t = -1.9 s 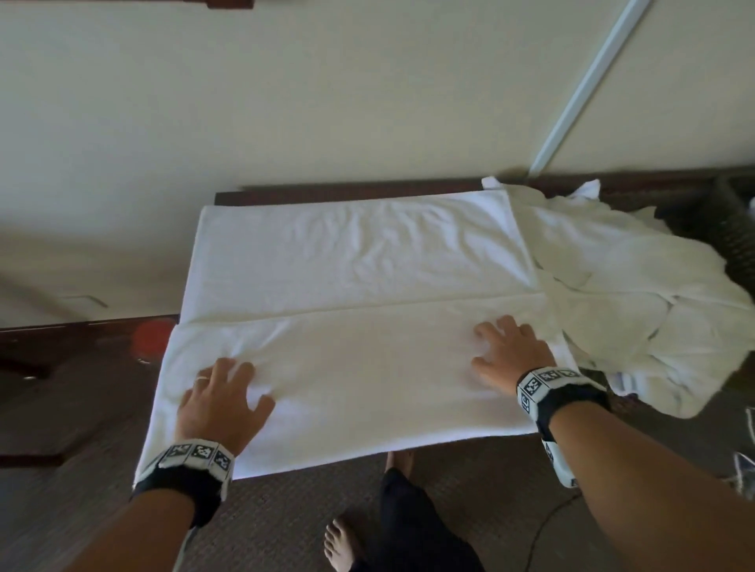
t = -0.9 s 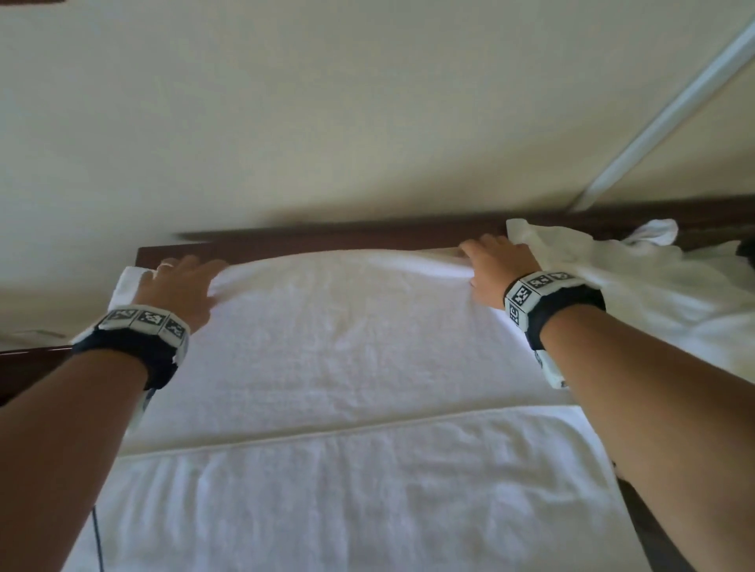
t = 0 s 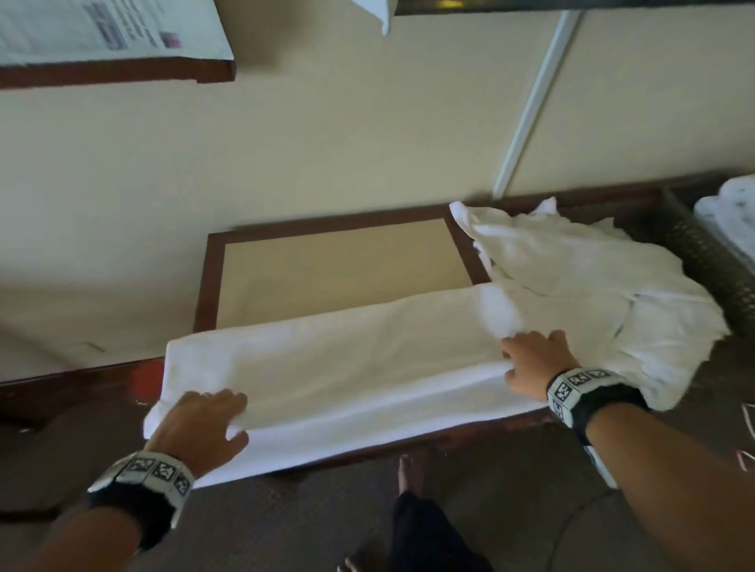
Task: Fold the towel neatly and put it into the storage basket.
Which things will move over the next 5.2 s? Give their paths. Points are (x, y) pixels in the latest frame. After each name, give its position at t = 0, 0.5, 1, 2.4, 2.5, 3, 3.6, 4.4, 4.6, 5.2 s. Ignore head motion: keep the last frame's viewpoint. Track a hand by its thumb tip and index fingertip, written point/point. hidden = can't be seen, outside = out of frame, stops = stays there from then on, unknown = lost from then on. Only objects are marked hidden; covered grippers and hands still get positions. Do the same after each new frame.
white hotel towel with gold lettering: (348, 377) (349, 383) (347, 382) (424, 291) (403, 302) (428, 295) (414, 299) (415, 310) (420, 306) (693, 293)
left hand: (236, 460)/(226, 430) (259, 465)/(262, 436) (208, 500)/(221, 470) (360, 309)/(357, 303) (328, 308)/(332, 295) (372, 356)/(379, 313) (345, 327)/(363, 322) (378, 321)/(351, 309) (388, 303)/(368, 302) (691, 264)/(650, 265)
right hand: (507, 366)/(507, 358) (523, 417)/(506, 398) (508, 410)/(484, 377) (499, 236)/(491, 215) (458, 280)/(448, 261) (447, 345)/(442, 328) (437, 381)/(432, 362) (427, 350)/(464, 357) (439, 339)/(464, 347) outside

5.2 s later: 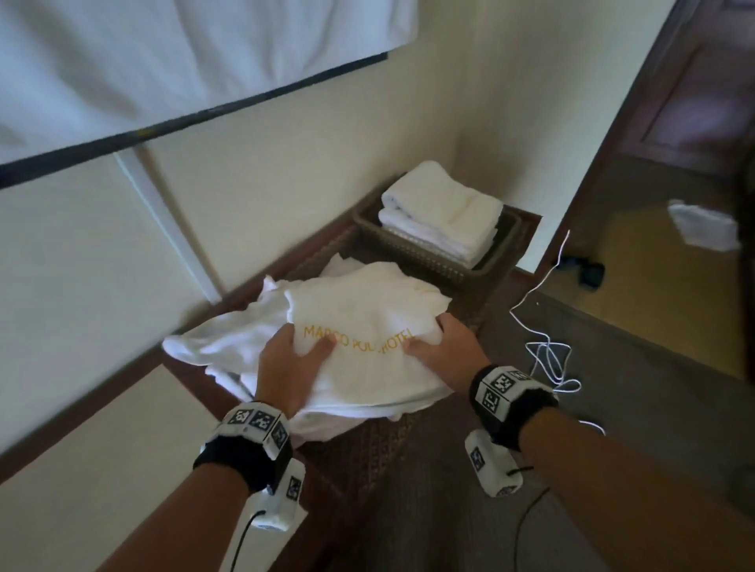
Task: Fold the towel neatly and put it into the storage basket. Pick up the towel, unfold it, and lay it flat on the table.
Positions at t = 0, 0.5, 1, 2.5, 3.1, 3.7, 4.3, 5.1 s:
white hotel towel with gold lettering: (366, 336) (521, 257) (503, 158) (455, 184) stops
white hotel towel with gold lettering: (242, 342) (242, 342) (242, 342) (242, 342) (341, 311) (413, 259) (461, 269) outside
left hand: (334, 330)/(314, 343) (492, 250)/(480, 253) (495, 163)/(477, 171) (381, 277)/(370, 280) (389, 295)/(387, 298) (363, 220)/(366, 229) (351, 148)/(359, 171) unknown
right hand: (404, 340)/(426, 334) (551, 257)/(566, 257) (527, 164)/(537, 160) (434, 260)/(428, 260) (421, 286)/(422, 281) (417, 198)/(429, 193) (399, 177)/(393, 152) (287, 301)/(355, 284)

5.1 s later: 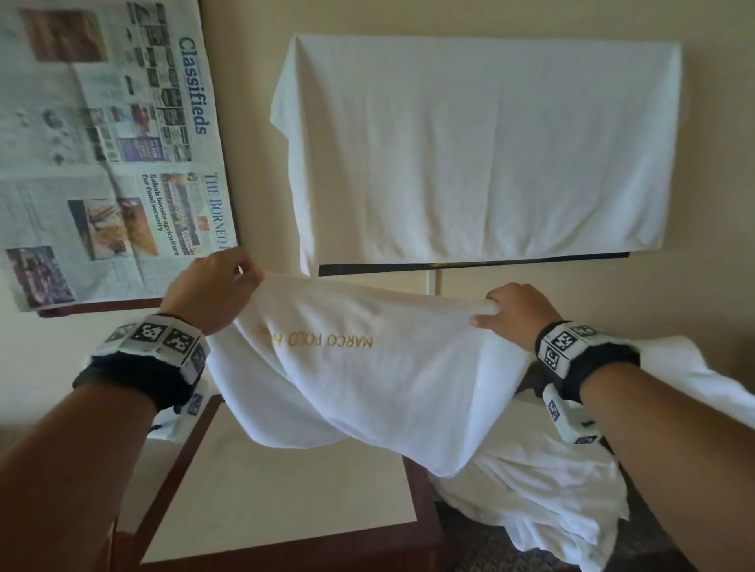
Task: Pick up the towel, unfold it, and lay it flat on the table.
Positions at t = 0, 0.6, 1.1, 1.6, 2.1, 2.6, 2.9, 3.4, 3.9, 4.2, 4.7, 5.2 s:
white hotel towel with gold lettering: (372, 372) (372, 408) (401, 390) (370, 400) (407, 391) (311, 437) (319, 475) (363, 495) (488, 525) (522, 552) outside outside
left hand: (262, 272)/(256, 278) (354, 327)/(338, 343) (395, 277)/(387, 291) (327, 280)/(332, 289) (372, 274)/(377, 296) (272, 315)/(288, 338) (338, 346)/(343, 371) (308, 307)/(310, 340) (476, 316)/(490, 344) (500, 317)/(468, 356) (449, 384)/(457, 435) (298, 370)/(295, 396)
right hand: (470, 322)/(497, 325) (414, 317)/(428, 315) (399, 284)/(407, 284) (422, 311)/(410, 313) (392, 297)/(412, 309) (358, 330)/(352, 331) (351, 332)/(348, 331) (521, 442)/(498, 444) (511, 350)/(511, 352) (583, 445)/(588, 465) (496, 388)/(481, 384) (400, 529)/(407, 524)

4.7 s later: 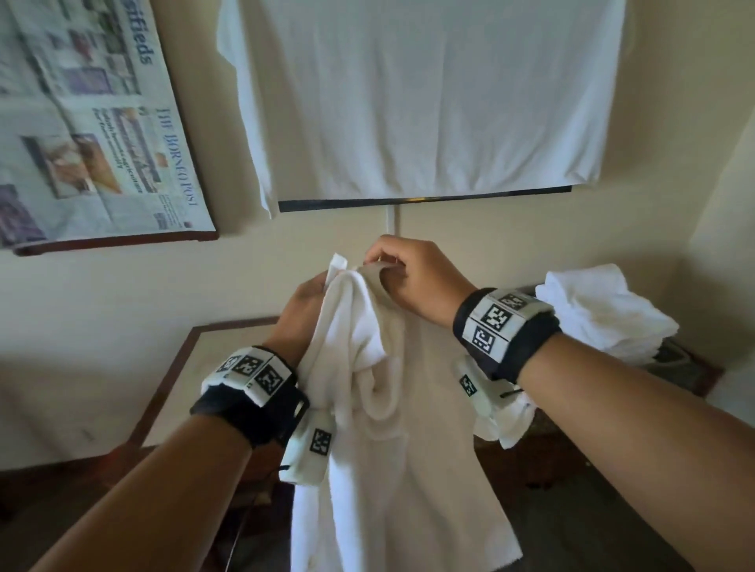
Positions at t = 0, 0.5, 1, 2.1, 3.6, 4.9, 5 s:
white hotel towel with gold lettering: (389, 430) (271, 409) (171, 384) outside (247, 369) (261, 376) (270, 372)
left hand: (343, 268)/(342, 299) (229, 262)/(223, 275) (108, 218)/(114, 241) outside (168, 181)/(165, 209) unknown
right hand: (379, 271)/(369, 269) (319, 379)/(326, 378) (309, 319)/(299, 318) outside (346, 371)/(354, 379) (384, 440)/(395, 452) (416, 439)/(422, 441)

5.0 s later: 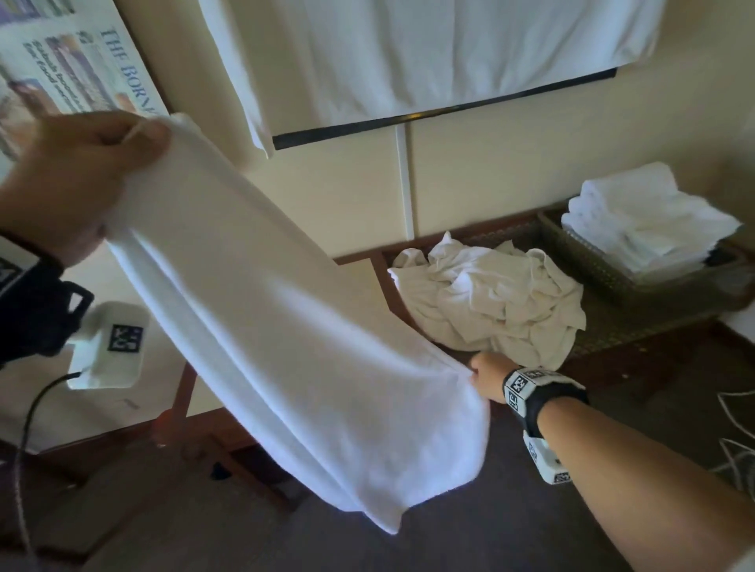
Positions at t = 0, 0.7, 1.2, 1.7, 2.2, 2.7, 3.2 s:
white hotel towel with gold lettering: (313, 336) (275, 338) (320, 313) (281, 360) (158, 335) (156, 361) (263, 366)
left hand: (170, 122)/(167, 161) (260, 177)/(241, 211) (287, 277)/(286, 291) (256, 226)/(237, 248) (164, 316)/(167, 316) (44, 401)/(23, 384) (45, 386)/(33, 386)
right hand: (472, 381)/(481, 384) (272, 148)/(274, 143) (314, 26)/(291, 23) (313, 173)/(304, 166) (180, 144)/(167, 139) (291, 153)/(297, 161) (287, 189)/(298, 195)

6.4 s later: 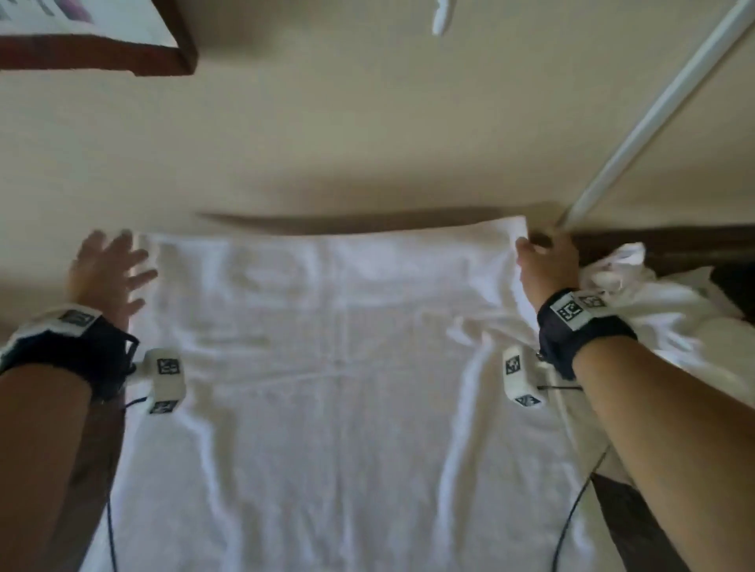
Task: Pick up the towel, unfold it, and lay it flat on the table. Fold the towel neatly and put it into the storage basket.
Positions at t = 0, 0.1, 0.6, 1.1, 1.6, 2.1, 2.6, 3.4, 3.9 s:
white hotel towel with gold lettering: (342, 401) (344, 399) (345, 394) (342, 426) (339, 439) (347, 377) (340, 415) (330, 468) (335, 438)
left hand: (136, 243)/(140, 243) (206, 317)/(193, 302) (237, 300)/(215, 264) (230, 441)/(214, 391) (228, 507)/(205, 442) (252, 398)/(232, 349) outside/(194, 533) outside (101, 473)/(131, 472)
right hand: (521, 238)/(522, 236) (481, 306)/(488, 294) (453, 295)/(469, 264) (501, 436)/(502, 386) (489, 520)/(506, 448) (480, 407)/(499, 358) outside/(493, 499) outside (574, 462)/(559, 454)

